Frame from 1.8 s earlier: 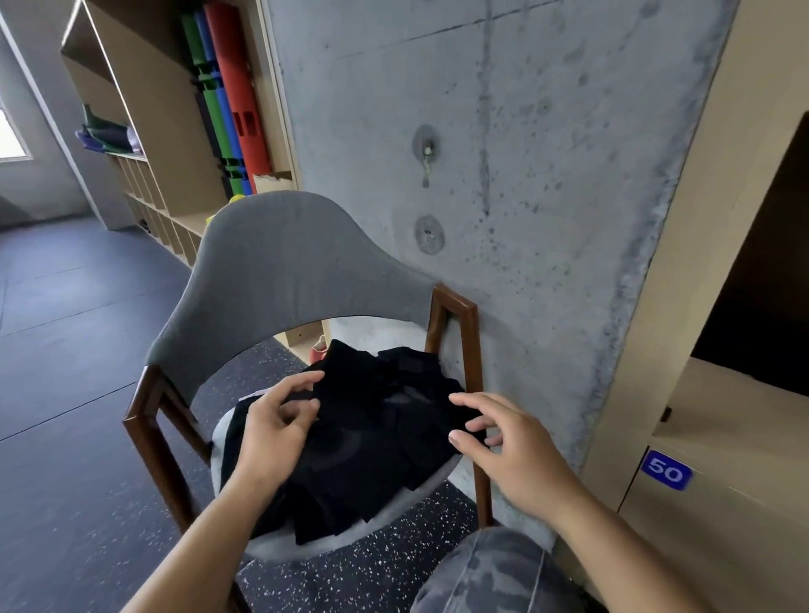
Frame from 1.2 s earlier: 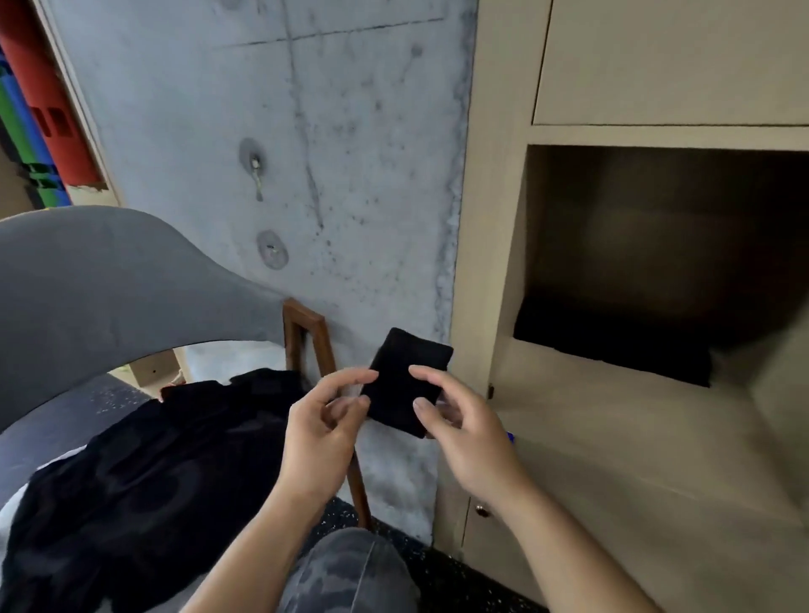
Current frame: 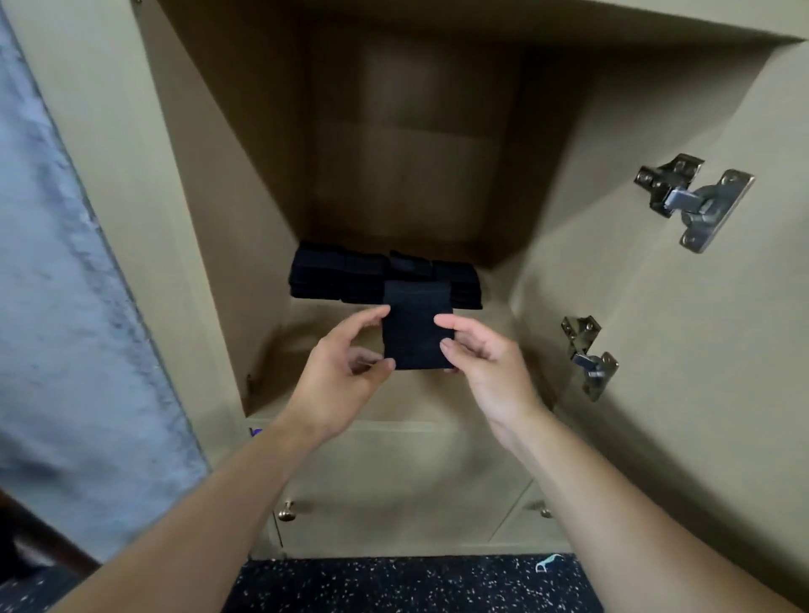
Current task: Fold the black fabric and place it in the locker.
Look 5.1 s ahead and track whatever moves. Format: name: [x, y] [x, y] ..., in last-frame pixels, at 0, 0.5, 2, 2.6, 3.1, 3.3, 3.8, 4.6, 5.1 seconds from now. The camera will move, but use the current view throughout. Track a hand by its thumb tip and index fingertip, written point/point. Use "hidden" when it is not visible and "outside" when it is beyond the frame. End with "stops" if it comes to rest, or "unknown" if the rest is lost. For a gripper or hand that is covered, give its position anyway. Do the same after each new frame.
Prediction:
folded black fabric piece: [417, 325] [480, 271] [450, 265] stops
left hand: [391, 361]/[388, 307] [400, 359]/[397, 311] [394, 358]/[388, 306] [236, 439]/[222, 368] outside outside outside outside outside
right hand: [443, 345]/[436, 320] [494, 285]/[494, 265] [448, 300]/[447, 279] [249, 411]/[250, 359] outside outside outside outside outside

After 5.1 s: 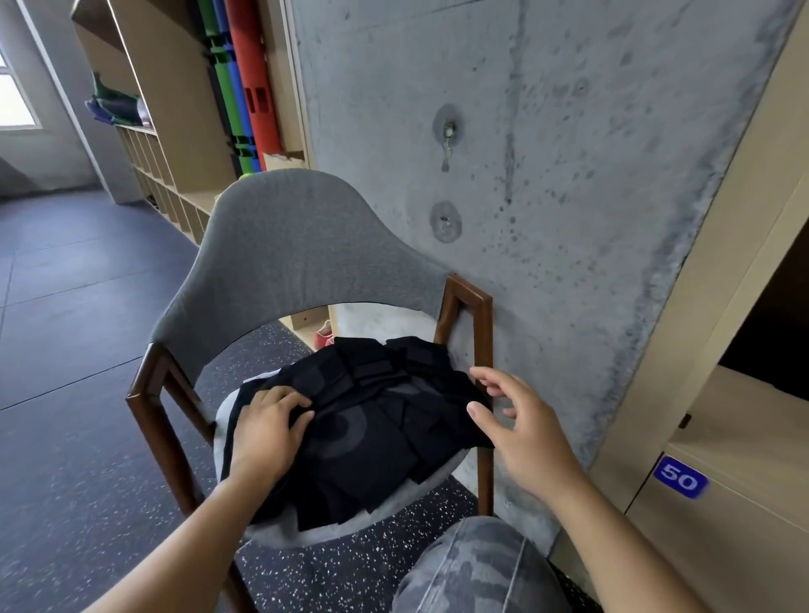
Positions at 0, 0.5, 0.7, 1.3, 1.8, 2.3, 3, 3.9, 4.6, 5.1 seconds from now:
folded black fabric piece: [316, 378] [314, 381] [332, 381] [574, 408] [794, 447] [784, 441] [754, 429] [738, 385] [746, 386] [746, 386]
left hand: [307, 415]/[307, 410] [286, 377]/[291, 381] [307, 371]/[311, 374] [536, 365]/[544, 374] [716, 381]/[728, 391] [747, 434]/[766, 423] [712, 448]/[737, 420] [716, 446]/[736, 415] [709, 445]/[727, 436] [605, 421]/[611, 400]
right hand: [473, 404]/[469, 371] [483, 438]/[476, 402] [439, 453]/[427, 415] [603, 468]/[584, 468] outside/[804, 420] [798, 470]/[786, 431] [786, 483]/[759, 458] [758, 432]/[750, 409] [741, 446]/[738, 412] [648, 425]/[647, 387]

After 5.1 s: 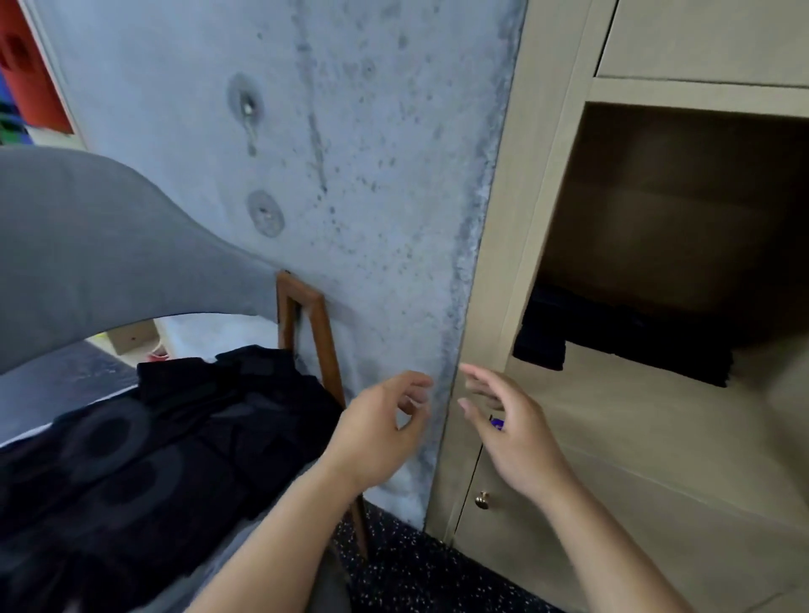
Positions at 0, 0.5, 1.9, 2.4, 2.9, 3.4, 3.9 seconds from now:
folded black fabric piece: hidden [245, 370] [292, 354] [490, 359] [609, 361] [594, 366] [542, 347]
left hand: [428, 405]/[433, 382] [252, 402]/[253, 378] [273, 372]/[295, 340] [468, 395]/[496, 362] [555, 401]/[578, 363] [560, 391]/[572, 360] [544, 395]/[539, 360]
right hand: [461, 400]/[459, 365] [358, 414]/[354, 378] [380, 403]/[373, 371] [525, 371]/[511, 351] [642, 380]/[630, 358] [612, 381]/[609, 358] [562, 367]/[563, 343]

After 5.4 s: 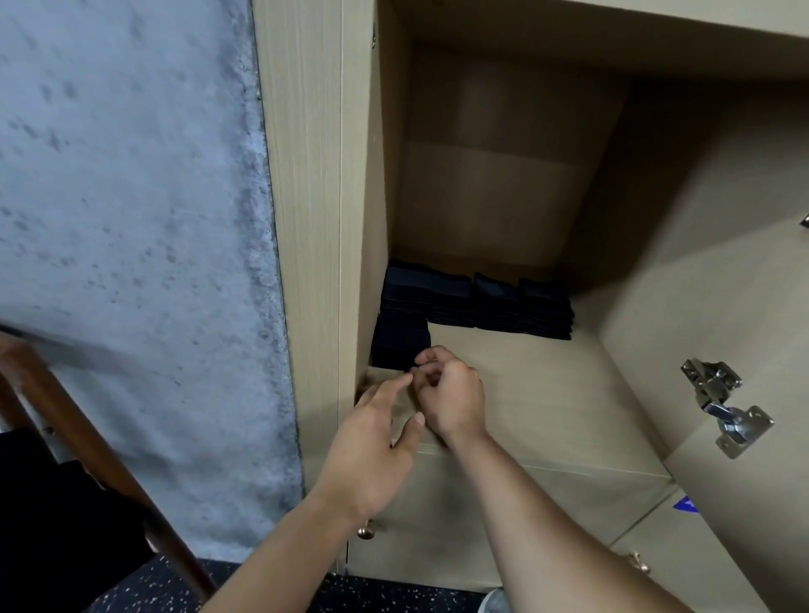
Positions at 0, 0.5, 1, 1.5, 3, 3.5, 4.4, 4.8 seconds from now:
folded black fabric piece: hidden hidden hidden hidden outside outside [246, 417] [421, 382]
left hand: [419, 411]/[411, 366] [422, 411]/[415, 367] [417, 417]/[416, 372] [333, 438]/[334, 390] outside outside [156, 484]/[195, 463] [370, 419]/[364, 404]
right hand: [415, 371]/[413, 365] [426, 367]/[420, 353] [429, 374]/[422, 353] [394, 399]/[385, 371] [92, 520]/[80, 478] [98, 517]/[84, 477] [289, 421]/[317, 360] [449, 384]/[451, 352]

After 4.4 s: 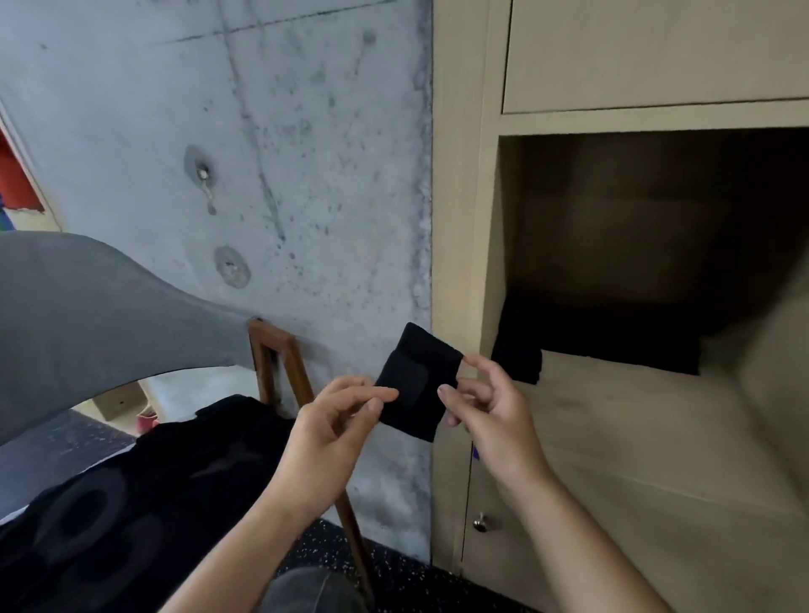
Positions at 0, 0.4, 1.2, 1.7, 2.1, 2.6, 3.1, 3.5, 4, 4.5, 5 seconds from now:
folded black fabric piece: [418, 380] [532, 377] [570, 395] [552, 401] [570, 410] [571, 382] [557, 349] [563, 342] [548, 363] [555, 335] [521, 357]
left hand: [379, 403]/[398, 395] [493, 395]/[489, 385] [528, 396]/[541, 375] [530, 406]/[541, 380] [544, 433]/[548, 398] [555, 421]/[550, 382] [545, 418]/[535, 380] [540, 415]/[530, 383] [541, 375]/[517, 352] [543, 385]/[517, 361] [547, 392]/[517, 366]
right hand: [441, 388]/[459, 355] [553, 381]/[556, 360] [600, 408]/[596, 402] [590, 410]/[579, 391] [595, 424]/[587, 403] [595, 398]/[593, 372] [560, 359]/[563, 336] [567, 354]/[569, 331] [574, 374]/[568, 353] [572, 352]/[576, 330] [539, 364]/[543, 349]

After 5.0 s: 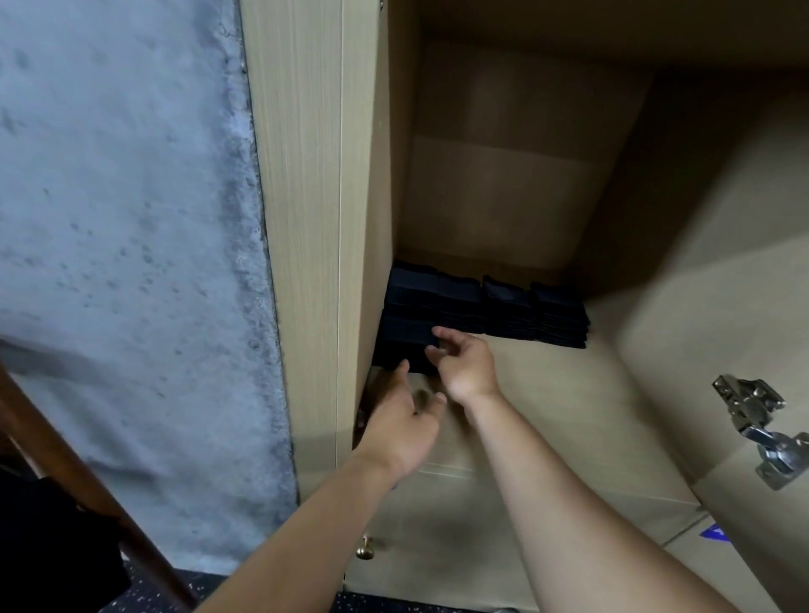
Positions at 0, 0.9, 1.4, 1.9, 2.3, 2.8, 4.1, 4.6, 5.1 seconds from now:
folded black fabric piece: hidden hidden hidden hidden hidden outside [109, 464] [448, 429] [470, 401]
left hand: [440, 391]/[403, 356] [441, 415]/[419, 358] [339, 491]/[353, 438] [140, 611]/[157, 532] outside outside [92, 508]/[66, 405] [429, 453]/[433, 378] [453, 418]/[461, 360]
right hand: [428, 349]/[432, 330] [445, 362]/[449, 338] [384, 402]/[389, 378] [116, 563]/[126, 501] outside [26, 583]/[30, 524] [278, 496]/[274, 421] [492, 453]/[485, 408] [506, 422]/[498, 395]

